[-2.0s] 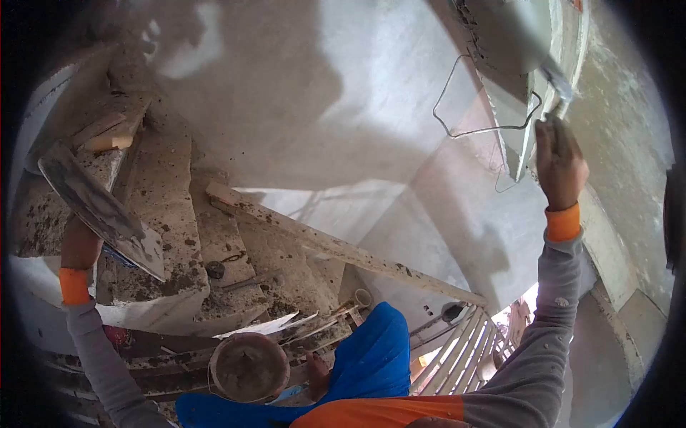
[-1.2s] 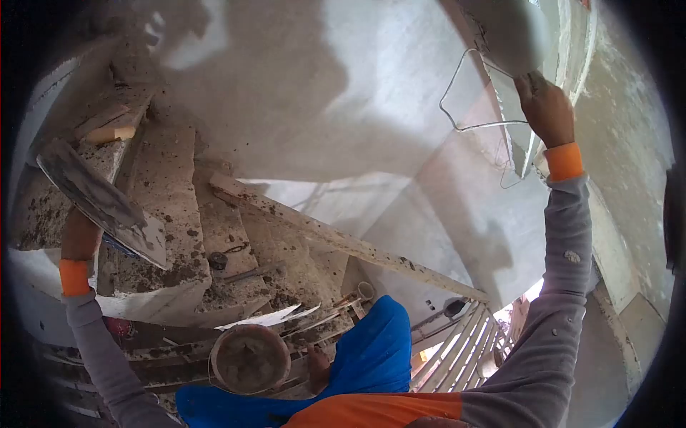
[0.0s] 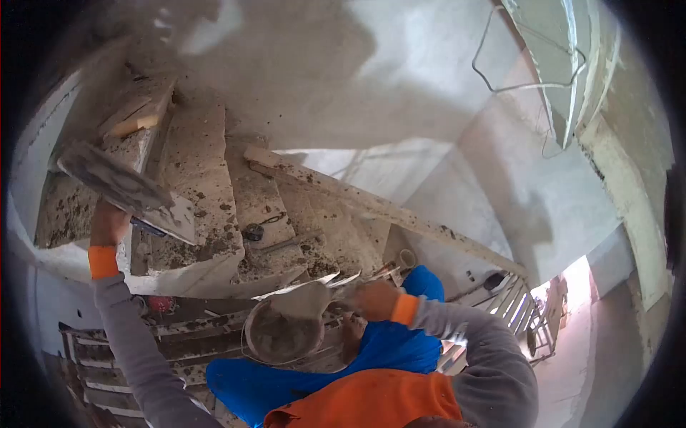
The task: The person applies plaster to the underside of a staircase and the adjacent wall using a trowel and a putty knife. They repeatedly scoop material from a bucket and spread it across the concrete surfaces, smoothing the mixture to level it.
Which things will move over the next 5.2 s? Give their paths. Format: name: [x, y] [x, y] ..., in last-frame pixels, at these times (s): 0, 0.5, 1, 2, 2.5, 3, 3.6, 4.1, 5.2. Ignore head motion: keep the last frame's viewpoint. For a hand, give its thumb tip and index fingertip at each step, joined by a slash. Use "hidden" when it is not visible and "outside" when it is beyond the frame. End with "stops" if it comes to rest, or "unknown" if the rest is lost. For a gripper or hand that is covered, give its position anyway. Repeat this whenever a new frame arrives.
pointed mason's trowel with wooden handle: [304, 300] [278, 328] [283, 328] [339, 280] [503, 112] [563, 37] [536, 12] [541, 19] [567, 0]
right hand: [356, 310]/[345, 299] [299, 319]/[303, 318] [307, 318]/[308, 317] [375, 303]/[372, 288] [533, 182]/[543, 171] [588, 92]/[596, 93] [561, 63]/[572, 65] [562, 74]/[572, 74] [584, 69]/[592, 61]

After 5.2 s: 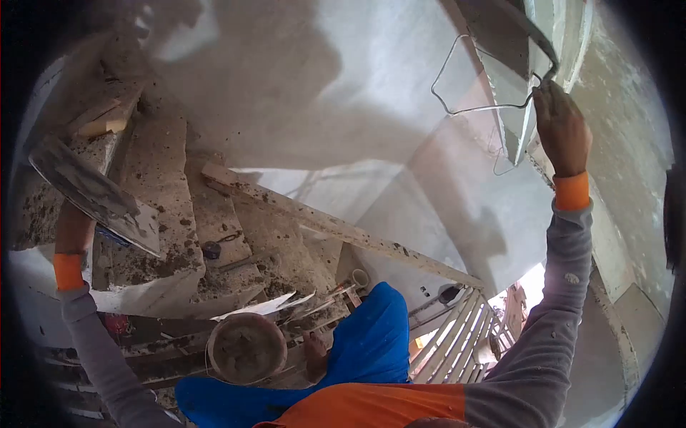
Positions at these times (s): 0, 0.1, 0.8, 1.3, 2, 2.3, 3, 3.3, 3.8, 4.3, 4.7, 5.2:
pointed mason's trowel with wooden handle: [532, 32] [539, 40] [512, 43] [543, 10] [505, 36] [514, 21] outside [503, 32] [517, 36] [513, 62] [533, 33] [567, 145]
right hand: [539, 92]/[547, 84] [545, 108]/[551, 96] [526, 101]/[533, 91] [549, 74]/[553, 66] [517, 95]/[523, 96] [531, 81]/[537, 78] [535, 41]/[537, 31] [514, 76]/[521, 79] [539, 86]/[546, 88] [534, 110]/[544, 115] [550, 90]/[556, 86] [548, 181]/[550, 180]

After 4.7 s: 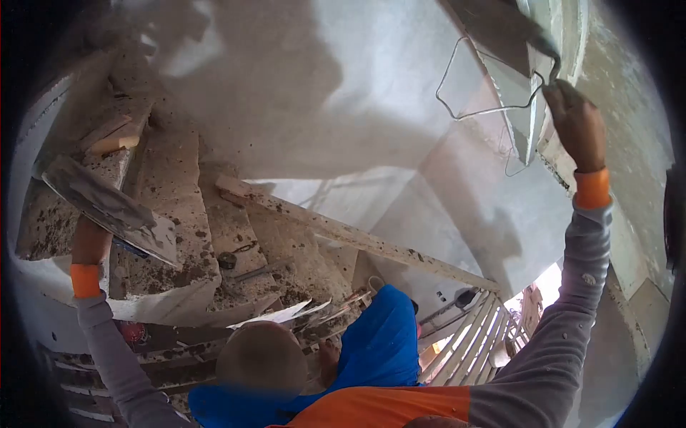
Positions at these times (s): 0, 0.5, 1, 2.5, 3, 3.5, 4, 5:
rectangular steel finishing trowel with blue handle: [110, 210] [107, 210] [102, 210] [97, 215] stops
pointed mason's trowel with wooden handle: [528, 31] [572, 142] [501, 87] [513, 80] [517, 79] [524, 87] [520, 85] [520, 103]
left hand: [111, 223]/[110, 207] [113, 218]/[111, 201] [107, 227]/[107, 209] [101, 228]/[102, 211] [101, 227]/[102, 210] [100, 228]/[102, 213] [100, 229]/[100, 211] [95, 233]/[94, 217]
right hand: [549, 88]/[556, 83] [555, 180]/[557, 179] [509, 132]/[516, 132] [518, 110]/[525, 111] [520, 109]/[526, 112] [531, 122]/[538, 125] [534, 123]/[540, 124] [532, 138]/[537, 137]

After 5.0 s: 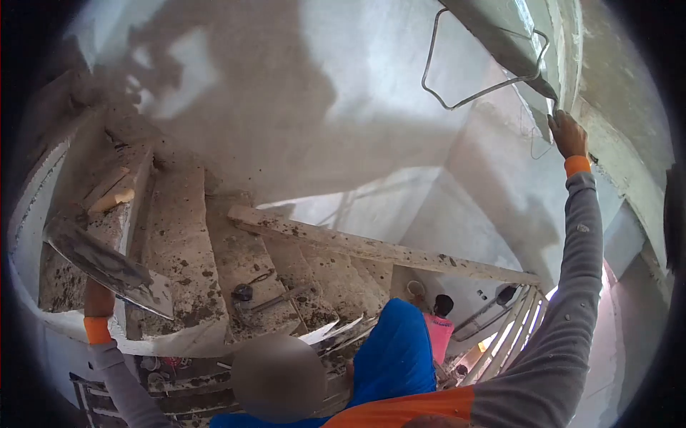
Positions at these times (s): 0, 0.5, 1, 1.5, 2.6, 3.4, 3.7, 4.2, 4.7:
rectangular steel finishing trowel with blue handle: [108, 269] [109, 270] [108, 270] [113, 266] [112, 265] [112, 259] [109, 265] [136, 287] [110, 265]
pointed mason's trowel with wooden handle: [528, 76] [534, 77] [532, 79] [589, 122] [374, 280] [397, 303] [370, 304] [245, 345] [218, 388]
left hand: [109, 283]/[107, 269] [109, 279]/[108, 265] [107, 283]/[104, 267] [114, 277]/[111, 262] [115, 273]/[113, 260] [113, 272]/[110, 258] [113, 271]/[108, 255] [115, 269]/[108, 249] [110, 268]/[106, 249]
right hand: [551, 117]/[557, 115] [552, 115]/[560, 117] [549, 113]/[558, 114] [590, 166]/[596, 162] [388, 306]/[390, 293] [408, 356]/[415, 348] [382, 351]/[384, 343] [283, 387]/[284, 382] [253, 420]/[247, 409]

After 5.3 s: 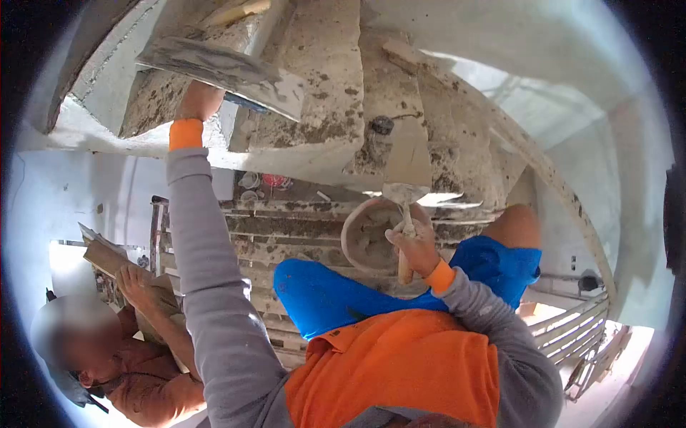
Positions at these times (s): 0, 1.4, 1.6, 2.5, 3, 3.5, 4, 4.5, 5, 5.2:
pointed mason's trowel with wooden handle: [407, 164] [462, 73] [465, 122] [426, 138] [427, 140] [426, 142] [433, 136] [547, 105] hidden hidden
round mortar bucket with wire handle: [386, 238] [426, 142] stops
left hand: [226, 77]/[225, 62] [216, 90]/[217, 77] [219, 89]/[219, 74] [232, 69]/[232, 58] [233, 70]/[231, 60] [233, 72]/[233, 58] [234, 70]/[229, 56] [233, 71]/[228, 58] stops
right hand: [389, 235]/[393, 235] [439, 140]/[440, 131] [487, 165]/[488, 147] [450, 166]/[462, 154] [450, 169]/[462, 169] [444, 173]/[458, 169] [449, 179]/[462, 168] [541, 160]/[555, 141] unknown

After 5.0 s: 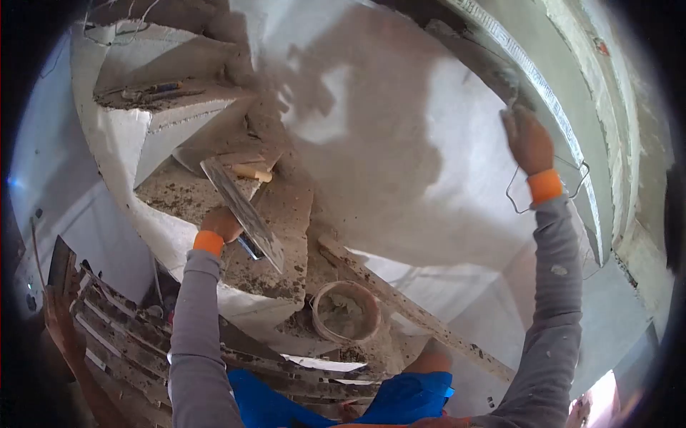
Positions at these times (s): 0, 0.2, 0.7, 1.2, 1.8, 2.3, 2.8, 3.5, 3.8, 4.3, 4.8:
pointed mason's trowel with wooden handle: [490, 66] [510, 97] [471, 51] [458, 41] [462, 46] [470, 60] [452, 51] [478, 41] [476, 64] [506, 73] [497, 86]
right hand: [505, 122]/[513, 117] [517, 144]/[524, 137] [486, 102]/[499, 100] [476, 90]/[487, 87] [478, 93]/[486, 94] [480, 110]/[490, 113] [466, 104]/[477, 108] [482, 88]/[495, 95] [486, 110]/[497, 114] [510, 116]/[518, 120] [503, 127]/[515, 132]

